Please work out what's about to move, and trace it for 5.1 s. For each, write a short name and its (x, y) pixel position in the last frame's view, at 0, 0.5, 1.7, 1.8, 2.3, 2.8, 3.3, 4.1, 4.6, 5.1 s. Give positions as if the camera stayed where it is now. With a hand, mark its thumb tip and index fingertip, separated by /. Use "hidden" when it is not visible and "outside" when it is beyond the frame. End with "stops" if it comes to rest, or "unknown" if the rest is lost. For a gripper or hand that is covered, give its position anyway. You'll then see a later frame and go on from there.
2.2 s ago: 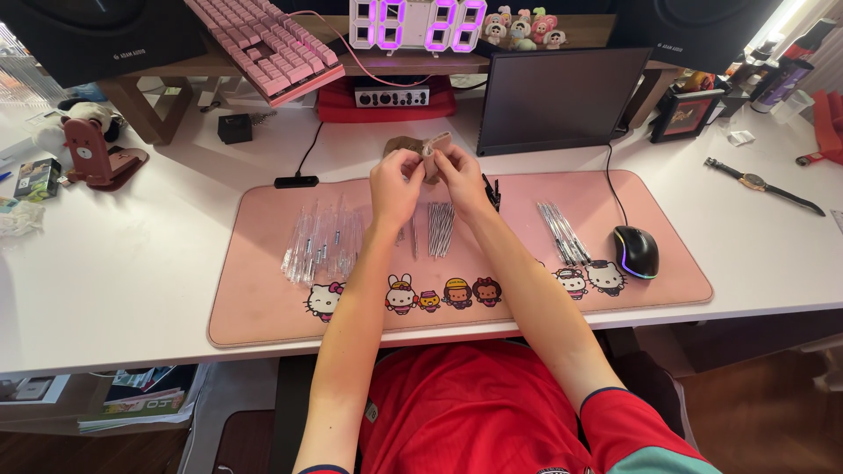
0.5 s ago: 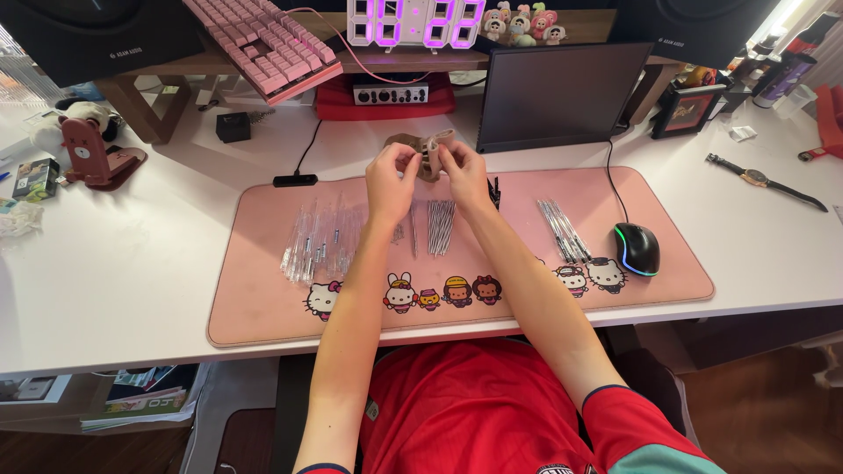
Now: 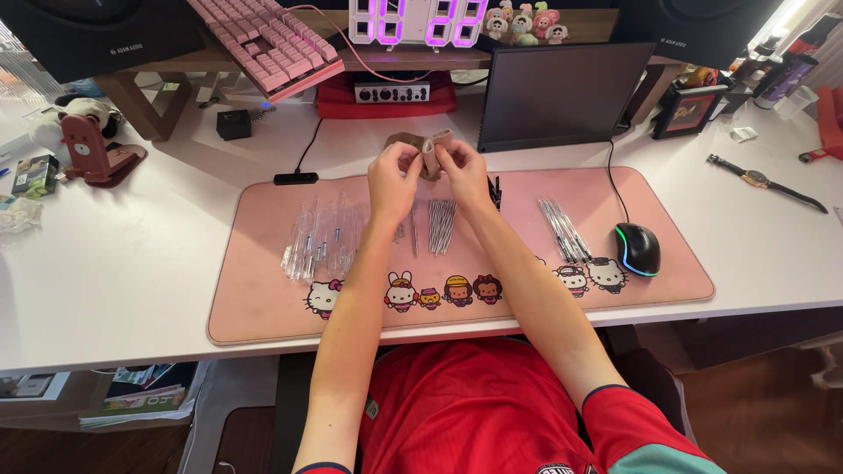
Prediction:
left hand: (422, 155)/(420, 156) (423, 155)/(421, 157) (403, 140)/(405, 138) (403, 141)/(407, 138) (428, 159)/(418, 152) (433, 165)/(427, 159) (425, 157)/(424, 157) (430, 161)/(421, 162) (431, 157)/(424, 165) (426, 152)/(424, 164)

